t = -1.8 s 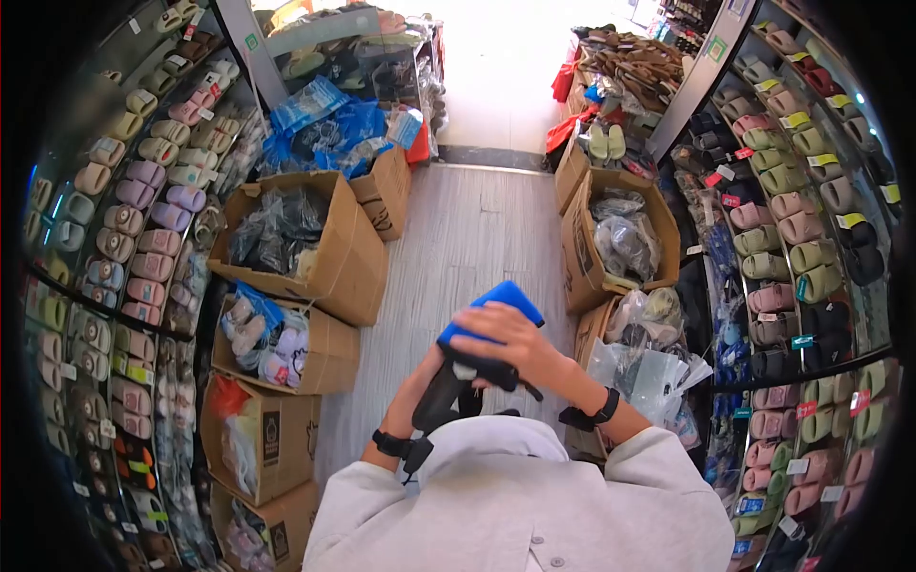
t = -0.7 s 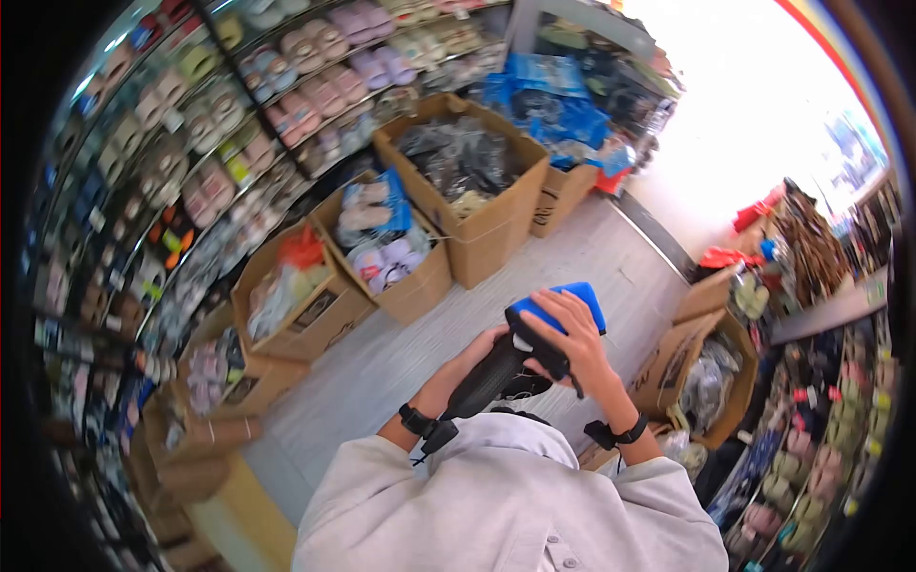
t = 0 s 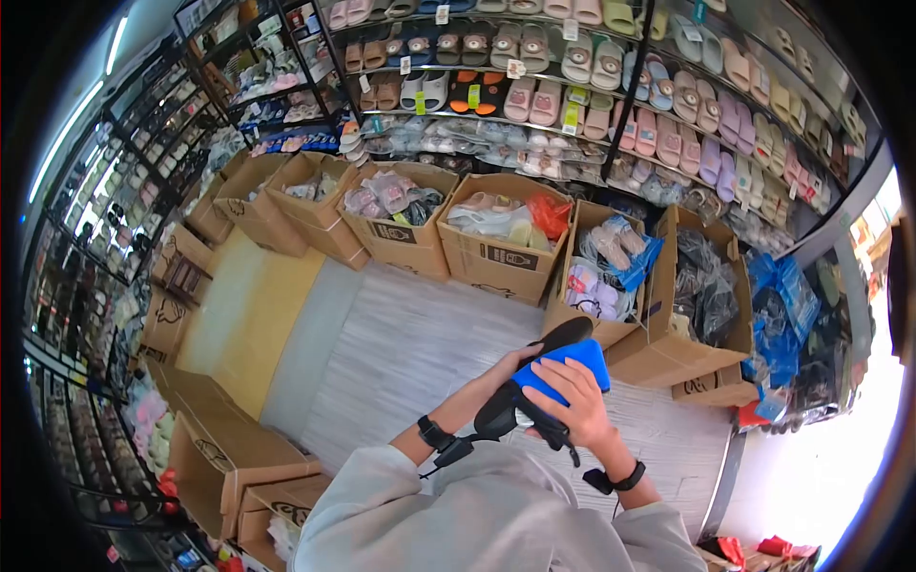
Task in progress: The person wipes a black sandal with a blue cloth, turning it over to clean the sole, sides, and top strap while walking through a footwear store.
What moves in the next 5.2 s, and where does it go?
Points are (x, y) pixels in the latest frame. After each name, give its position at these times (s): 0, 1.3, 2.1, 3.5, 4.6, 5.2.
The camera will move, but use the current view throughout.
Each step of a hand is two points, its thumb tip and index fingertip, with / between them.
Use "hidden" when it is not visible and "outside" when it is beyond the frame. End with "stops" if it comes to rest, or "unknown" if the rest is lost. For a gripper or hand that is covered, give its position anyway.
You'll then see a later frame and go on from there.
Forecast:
black sandal: (524, 379) (485, 365) (669, 405) (741, 342) (742, 346) (730, 347)
blue and black cleaning cloth: (563, 376) (529, 331) (721, 400) (769, 348) (774, 358) (774, 356)
left hand: (525, 382)/(543, 350) (484, 362)/(498, 339) (665, 413)/(687, 386) (744, 335)/(752, 346) (741, 345)/(751, 347) (727, 350)/(742, 346)
right hand: (528, 425)/(524, 389) (499, 369)/(498, 327) (685, 419)/(710, 385) (744, 344)/(760, 322) (751, 350)/(771, 332) (752, 350)/(769, 333)

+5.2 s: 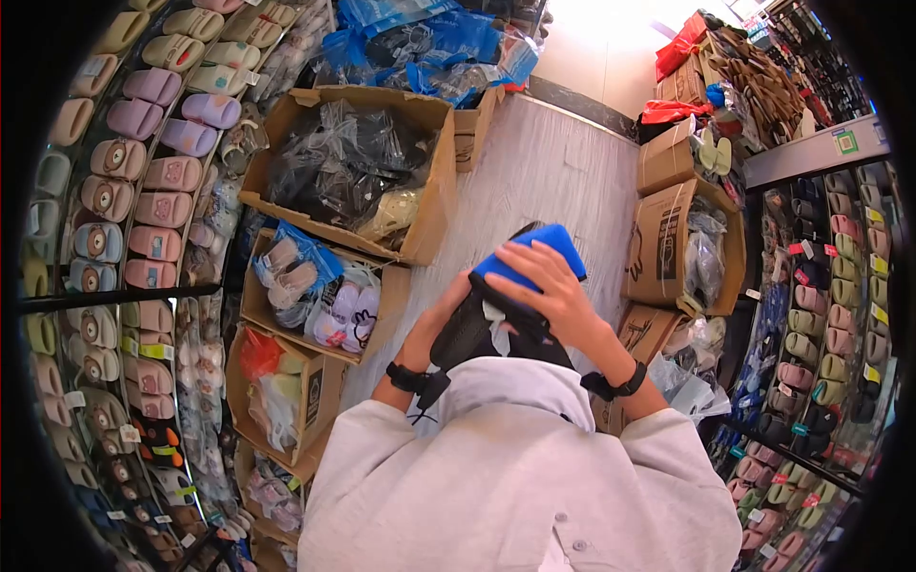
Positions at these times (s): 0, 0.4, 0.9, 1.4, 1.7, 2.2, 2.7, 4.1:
black sandal: (475, 307) (491, 296) (539, 271) (608, 244) (613, 233) (626, 204) (646, 213) (578, 159)
blue and black cleaning cloth: (530, 267) (558, 248) (604, 217) (658, 183) (671, 171) (676, 173) (695, 170) (636, 114)
left hand: (478, 319)/(475, 271) (491, 295)/(495, 252) (547, 277)/(548, 233) (608, 231)/(610, 201) (619, 230)/(613, 192) (642, 213)/(631, 170) (650, 207)/(647, 180) (582, 146)/(582, 134)
right hand: (504, 319)/(489, 277) (525, 294)/(519, 245) (577, 257)/(573, 217) (642, 227)/(642, 188) (656, 211)/(657, 172) (665, 226)/(665, 190) (677, 203)/(683, 162) (613, 144)/(616, 104)

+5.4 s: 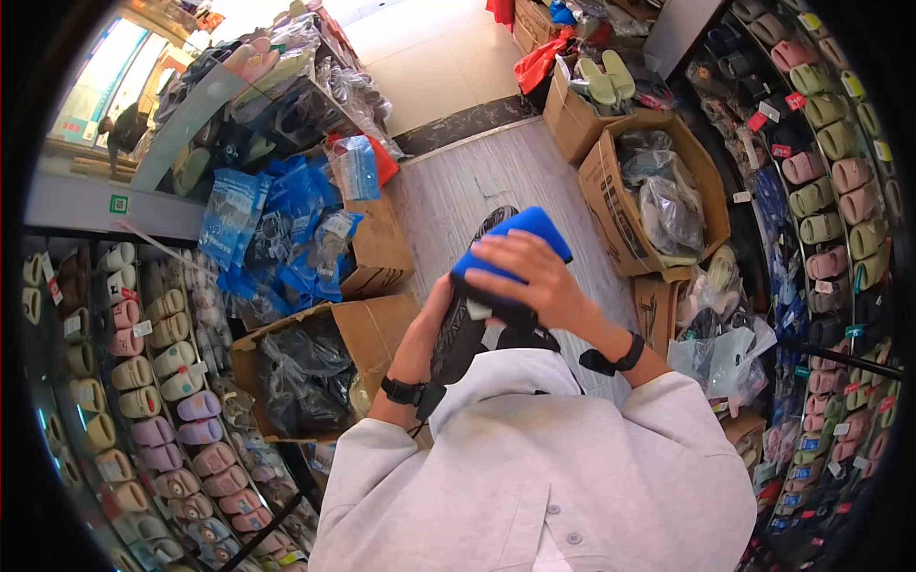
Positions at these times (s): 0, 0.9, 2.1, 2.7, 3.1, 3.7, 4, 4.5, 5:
black sandal: (467, 307) (512, 287) (577, 286) (602, 286) (593, 283) (535, 298) (523, 306) (496, 296) (473, 280)
blue and black cleaning cloth: (512, 255) (583, 244) (640, 256) (643, 267) (648, 253) (606, 240) (581, 245) (544, 242) (500, 247)
left hand: (451, 268)/(480, 276) (519, 227)/(544, 235) (577, 267)/(591, 255) (621, 250)/(625, 250) (603, 253)/(615, 251) (541, 252)/(564, 265) (526, 267)/(542, 257) (510, 279)/(520, 252) (476, 246)/(497, 241)
right hand: (489, 318)/(471, 273) (553, 302)/(547, 261) (607, 302)/(616, 261) (608, 317)/(614, 280) (609, 295)/(621, 251) (571, 279)/(575, 239) (550, 282)/(550, 241) (518, 293)/(506, 252) (487, 304)/(463, 270)

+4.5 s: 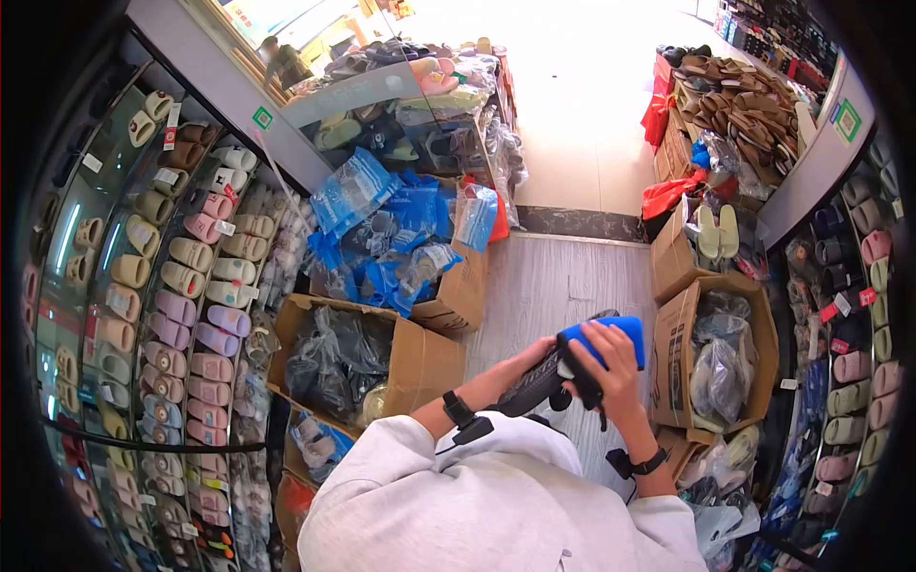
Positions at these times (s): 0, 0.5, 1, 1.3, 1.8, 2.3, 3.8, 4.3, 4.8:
black sandal: (545, 375) (534, 355) (511, 284) (490, 254) (447, 215) (435, 206) (460, 486) (495, 567) outside
blue and black cleaning cloth: (603, 349) (569, 337) (533, 247) (517, 188) (450, 151) (429, 173) (470, 492) outside outside
left hand: (563, 366)/(581, 350) (550, 330)/(567, 334) (528, 255)/(544, 271) (504, 225)/(517, 237) (441, 198)/(456, 199) (423, 195)/(441, 189) (449, 506)/(445, 478) outside/(484, 567) outside
right hand: (565, 379)/(572, 343) (537, 377)/(533, 341) (505, 285)/(500, 250) (496, 217)/(497, 183) (452, 177)/(432, 160) (452, 187)/(419, 192) (504, 470)/(508, 501) (518, 558)/outside outside

